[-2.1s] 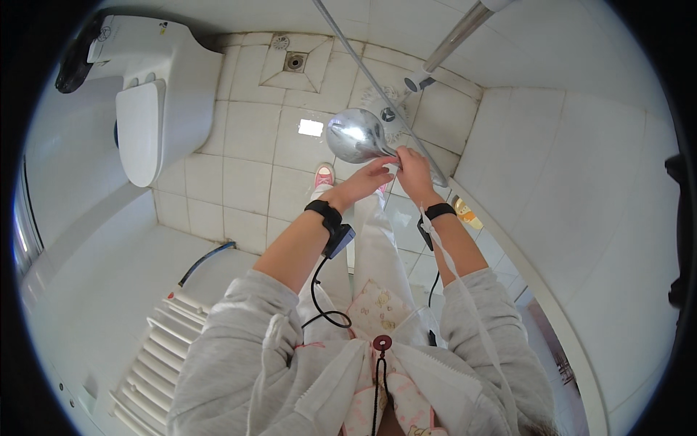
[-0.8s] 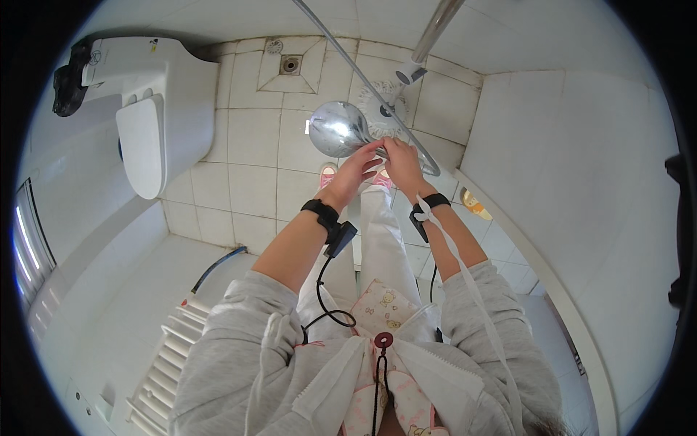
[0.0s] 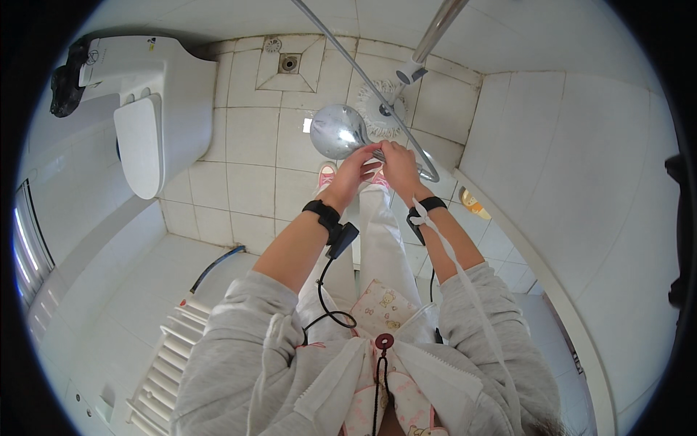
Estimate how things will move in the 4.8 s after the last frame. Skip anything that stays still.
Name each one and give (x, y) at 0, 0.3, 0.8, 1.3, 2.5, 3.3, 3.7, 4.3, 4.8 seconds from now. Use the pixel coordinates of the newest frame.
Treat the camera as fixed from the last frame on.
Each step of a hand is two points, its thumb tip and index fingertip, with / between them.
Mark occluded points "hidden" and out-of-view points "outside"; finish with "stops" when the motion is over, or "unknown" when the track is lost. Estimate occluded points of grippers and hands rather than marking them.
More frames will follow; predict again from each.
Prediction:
chrome handheld shower head with hose: (343, 133) (338, 149) (345, 153) (335, 153) (387, 153) (384, 128) (369, 124) (343, 134) (340, 154)
left hand: (369, 154)/(382, 145) (364, 163)/(377, 157) (373, 165)/(384, 161) (365, 161)/(376, 159) (417, 164)/(424, 166) (412, 144)/(422, 144) (397, 141)/(409, 138) (372, 145)/(386, 141) (370, 159)/(382, 159)
right hand: (390, 159)/(382, 150) (387, 171)/(377, 161) (391, 174)/(383, 165) (381, 172)/(374, 162) (424, 177)/(420, 169) (425, 158)/(419, 146) (415, 154)/(409, 141) (393, 154)/(385, 143) (387, 170)/(380, 159)

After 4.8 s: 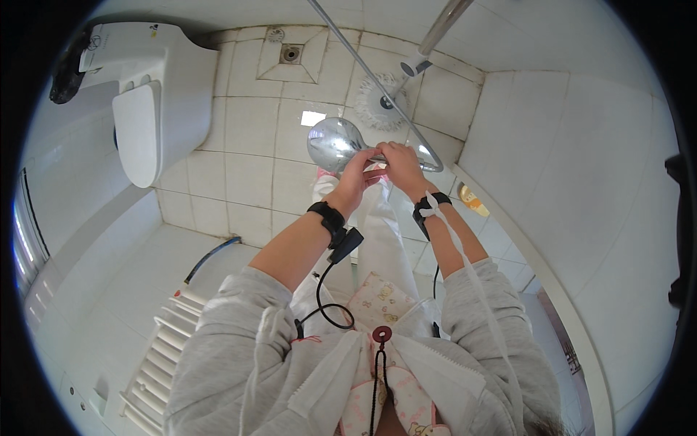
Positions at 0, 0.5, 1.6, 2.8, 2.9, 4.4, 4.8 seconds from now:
chrome handheld shower head with hose: (340, 145) (341, 144) (333, 147) (363, 151) (365, 150) (344, 119) (345, 121)
left hand: (370, 151)/(382, 151) (372, 152)/(382, 154) (365, 155)/(374, 156) (394, 161)/(401, 163) (395, 160)/(403, 162) (372, 135)/(381, 137) (372, 137)/(382, 139)
right hand: (387, 163)/(380, 152) (386, 163)/(380, 152) (379, 165)/(372, 155) (403, 172)/(398, 162) (404, 172)/(400, 161) (393, 145)/(386, 132) (392, 147)/(386, 132)

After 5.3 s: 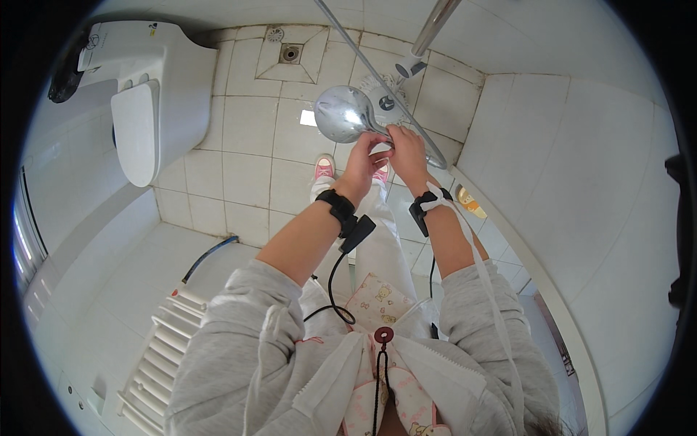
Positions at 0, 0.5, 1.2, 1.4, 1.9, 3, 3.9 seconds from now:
chrome handheld shower head with hose: (347, 117) (348, 116) (349, 116) (350, 117) (349, 116) (342, 121) (340, 141)
right hand: (394, 145)/(389, 132) (395, 145)/(390, 133) (397, 149)/(391, 135) (397, 149)/(391, 135) (396, 147)/(390, 132) (390, 147)/(384, 133) (385, 163)/(379, 151)

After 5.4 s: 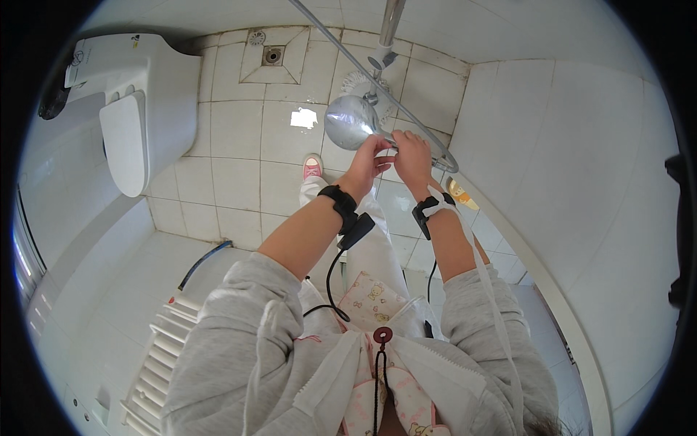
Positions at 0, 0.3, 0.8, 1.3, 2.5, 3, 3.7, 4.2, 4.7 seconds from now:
chrome handheld shower head with hose: (355, 124) (351, 119) (331, 118) (322, 126) (332, 132) (340, 127) (349, 124) (354, 134) (348, 139)
spin mop with metal handle and round white head: (382, 58) (382, 58) (382, 58) (382, 58) (382, 58) (382, 58) (367, 40) (388, 43) (400, 45)
left hand: (380, 137)/(387, 145) (377, 134)/(385, 141) (359, 133)/(363, 139) (349, 136)/(354, 147) (362, 140)/(368, 147) (364, 139)/(366, 144) outside outside outside
right hand: (402, 152)/(396, 139) (400, 147)/(394, 137) (383, 144)/(375, 128) (376, 145)/(365, 134) (381, 151)/(372, 140) (386, 150)/(379, 139) (394, 150)/(387, 138) (399, 158)/(392, 148) (394, 160)/(386, 152)

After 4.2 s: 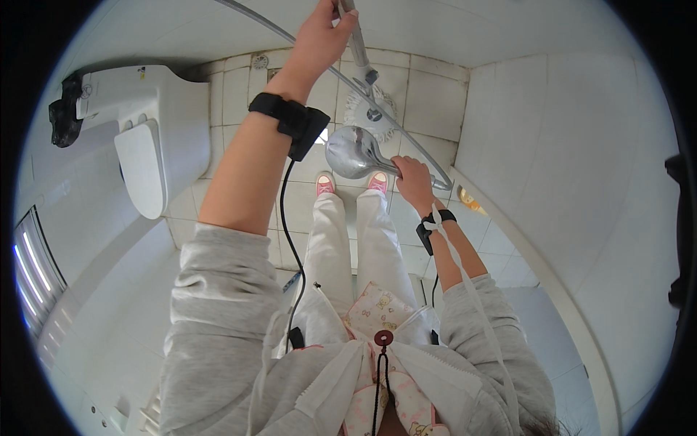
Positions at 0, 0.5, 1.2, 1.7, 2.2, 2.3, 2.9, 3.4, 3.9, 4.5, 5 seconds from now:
chrome handheld shower head with hose: (357, 154) (351, 159) (343, 147) (333, 166) (337, 170) (343, 171) (364, 153) (357, 150) (357, 163) (361, 171) (360, 174)
spin mop with metal handle and round white head: (366, 73) (374, 75) (381, 85) (381, 83) (366, 74) (368, 76) (364, 76) (362, 77) (359, 84) (361, 91) (385, 97)
left hand: (350, 15)/(345, 4) (374, 19)/(363, 4) (392, 30)/(381, 15) (391, 30)/(378, 14) (371, 20)/(358, 6) (374, 22)/(359, 8) (365, 21)/(350, 10) (362, 34)/(344, 22) (357, 49)/(342, 47) (364, 62)/(358, 65) (400, 62)/(388, 68)
right hand: (402, 173)/(395, 164) (398, 176)/(390, 168) (379, 158)/(371, 150) (376, 170)/(365, 163) (384, 180)/(373, 173) (389, 182)/(379, 175) (408, 174)/(399, 163) (402, 171)/(395, 160) (407, 182)/(397, 172) (411, 194)/(403, 180) (404, 202)/(398, 188)

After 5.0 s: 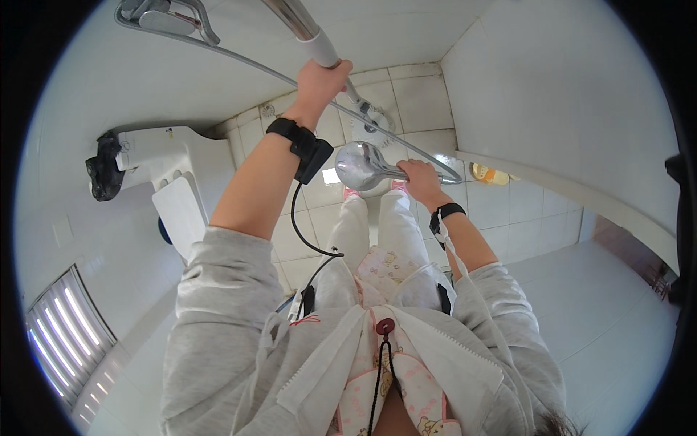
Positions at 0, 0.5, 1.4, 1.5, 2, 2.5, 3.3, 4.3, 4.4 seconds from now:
chrome handheld shower head with hose: (365, 167) (365, 164) (374, 161) (375, 157) (377, 135) (378, 123) (358, 99) (365, 91) (367, 91)
spin mop with metal handle and round white head: (351, 92) (364, 80) (356, 109) (355, 107) (349, 108) (341, 113) (339, 117) stops
left hand: (348, 64)/(345, 72) (363, 51)/(357, 55) (354, 93)/(352, 93) (354, 90)/(352, 91) (347, 100)/(347, 100) (333, 109)/(335, 108) (329, 117)/(334, 117) (326, 125)/(331, 123) (326, 125)/(331, 124)
right hand: (409, 179)/(399, 168) (410, 175)/(401, 166) (417, 177)/(410, 168) (419, 176)/(412, 166) (416, 161)/(412, 148) (410, 154)/(409, 142) (388, 128)/(387, 118) (390, 124)/(389, 111) (391, 125)/(391, 111)

